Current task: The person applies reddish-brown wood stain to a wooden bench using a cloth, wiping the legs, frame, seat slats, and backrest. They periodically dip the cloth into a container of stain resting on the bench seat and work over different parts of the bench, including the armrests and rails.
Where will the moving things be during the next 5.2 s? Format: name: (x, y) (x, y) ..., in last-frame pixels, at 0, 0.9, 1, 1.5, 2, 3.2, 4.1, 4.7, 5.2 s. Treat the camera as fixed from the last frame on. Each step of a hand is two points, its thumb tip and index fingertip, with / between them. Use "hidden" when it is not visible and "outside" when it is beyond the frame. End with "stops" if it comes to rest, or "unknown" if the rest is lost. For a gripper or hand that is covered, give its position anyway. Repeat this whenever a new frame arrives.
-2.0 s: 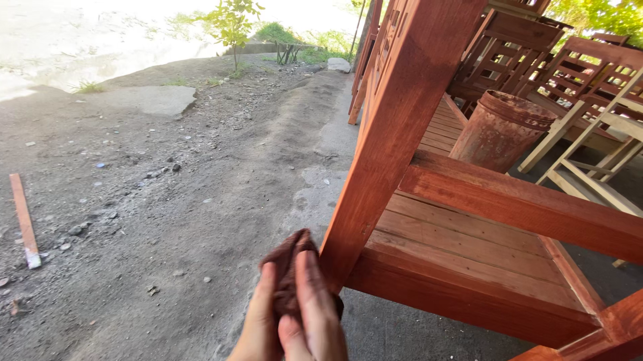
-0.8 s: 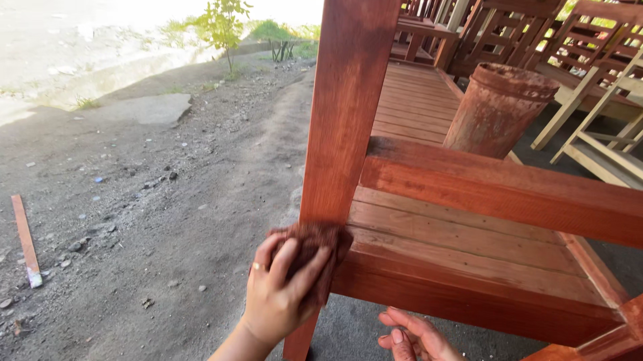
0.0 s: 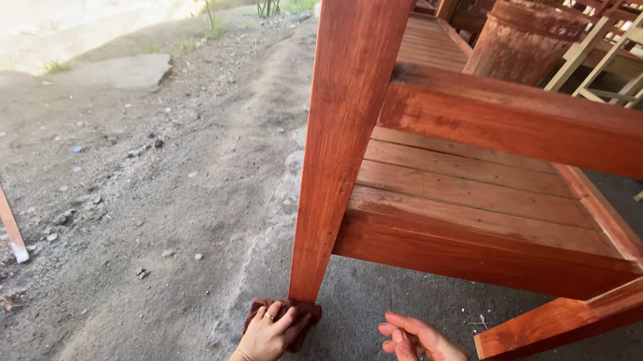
reddish-brown staining cloth: (285, 319) outside outside outside (298, 275) (276, 352) (394, 325) (387, 310) (395, 312)
left hand: (294, 331)/(310, 310) outside unknown
right hand: (395, 328)/(391, 313) (357, 236)/(356, 212) (363, 224)/(361, 201) (373, 232)/(372, 218) (405, 261)/(401, 244) (362, 313)/(357, 284) (435, 302)/(408, 293) (446, 304)/(435, 282) (434, 308)/(424, 287)

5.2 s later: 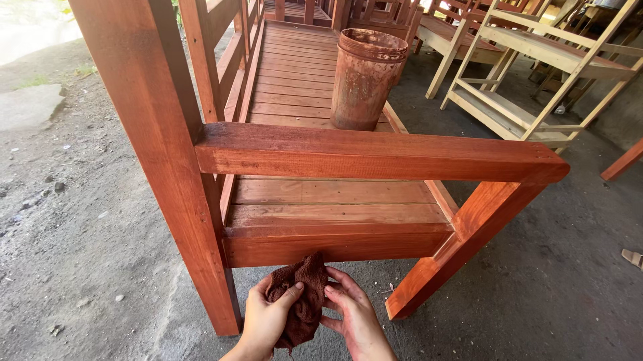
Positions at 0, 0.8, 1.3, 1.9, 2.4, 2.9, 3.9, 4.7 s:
reddish-brown staining cloth: (300, 299) (356, 281) (446, 249) (426, 277) (390, 300) (373, 296) (238, 272) hidden
left hand: (299, 284)/(296, 276) (369, 275)/(358, 258) (455, 265)/(444, 235) (429, 295)/(427, 261) (392, 317)/(386, 291) (373, 283)/(358, 263) (201, 268)/(226, 252) (42, 32)/(14, 10)
right hand: (330, 287)/(326, 272) (388, 301)/(390, 255) (463, 297)/(455, 286) (485, 297)/(476, 286) (458, 298)/(450, 285) (395, 279)/(365, 281) (245, 256)/(256, 226) unknown

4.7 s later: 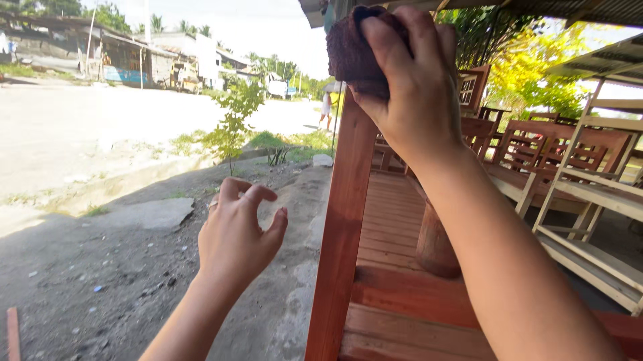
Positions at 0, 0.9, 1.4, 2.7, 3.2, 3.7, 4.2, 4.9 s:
reddish-brown staining cloth: (366, 50) (317, 360) outside outside outside outside outside outside
left hand: (281, 214)/(269, 201) (246, 342)/(260, 327) outside outside outside outside outside outside
right hand: (355, 87)/(368, 29) outside/(307, 360) outside outside outside outside outside outside

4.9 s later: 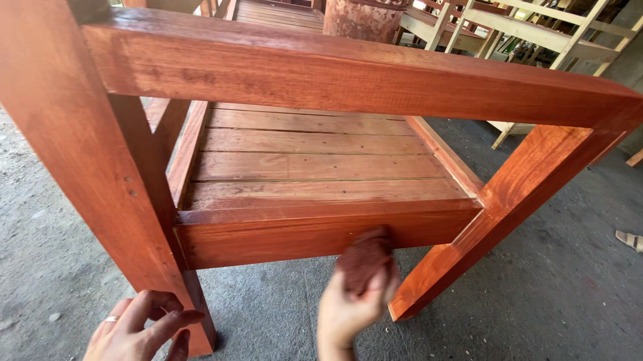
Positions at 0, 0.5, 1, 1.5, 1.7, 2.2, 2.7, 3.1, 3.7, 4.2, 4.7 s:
reddish-brown staining cloth: (365, 261) (209, 274) (211, 254) (357, 236) (431, 236) (474, 238) (450, 259) (365, 252) (290, 299) (497, 274) (301, 160)
left hand: (178, 339)/(195, 320) (138, 338)/(152, 319) (141, 329)/(152, 306) (177, 326)/(190, 307) (203, 327)/(217, 304) (211, 328)/(221, 313) (221, 306)/(202, 309) (191, 322)/(187, 313) (284, 320)/(284, 311) outside outside/(276, 353)
right hand: (346, 262)/(374, 255) (197, 286)/(208, 263) (190, 267)/(208, 238) (343, 234)/(370, 226) (422, 228)/(450, 229) (458, 237)/(479, 248) (433, 257)/(466, 256) (349, 251)/(369, 246) (266, 288)/(280, 258) (499, 292)/(477, 253) (286, 153)/(311, 124)

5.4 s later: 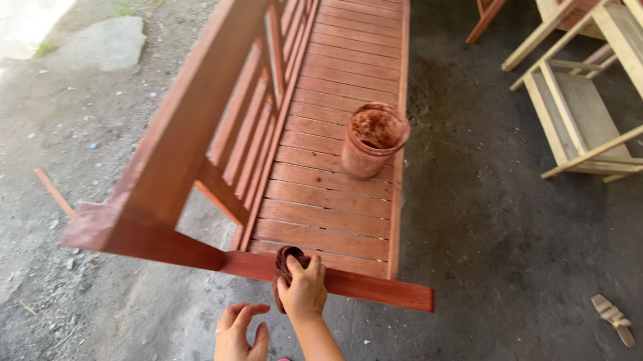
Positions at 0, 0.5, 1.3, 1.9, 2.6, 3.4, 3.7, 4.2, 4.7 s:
reddish-brown staining cloth: (288, 271) (430, 313) (420, 209) (367, 153) (310, 180) (211, 259) (171, 271) (25, 258) outside
left hand: (261, 326)/(264, 308) (333, 325)/(333, 309) (402, 230)/(388, 223) (343, 159)/(346, 162) (311, 195)/(301, 208) (263, 307)/(254, 328) (257, 304)/(246, 311) (221, 289)/(214, 290) (210, 279)/(202, 280)
right hand: (280, 280)/(290, 256) (427, 314)/(435, 296) (431, 203)/(428, 188) (368, 151)/(367, 143) (316, 165)/(298, 161) (181, 252)/(187, 256) (151, 260)/(152, 252) (14, 233)/outside outside

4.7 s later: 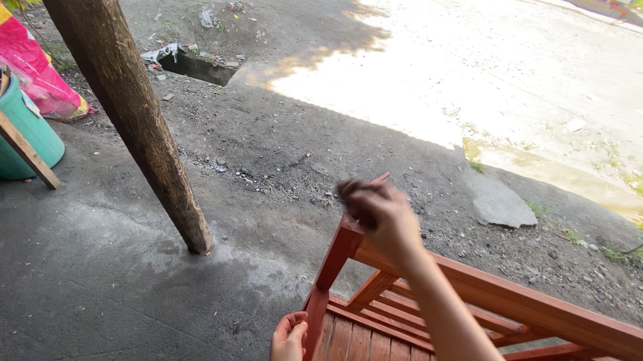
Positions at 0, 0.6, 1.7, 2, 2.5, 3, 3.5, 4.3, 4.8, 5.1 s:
reddish-brown staining cloth: (358, 201) (407, 240) (601, 324) outside outside outside outside outside outside outside
left hand: (305, 321)/(305, 313) (294, 319)/(295, 311) (407, 350)/(408, 342) outside outside outside outside outside outside outside
right hand: (359, 212)/(352, 198) (410, 257)/(396, 233) (602, 351)/(586, 317) outside outside outside outside outside outside outside

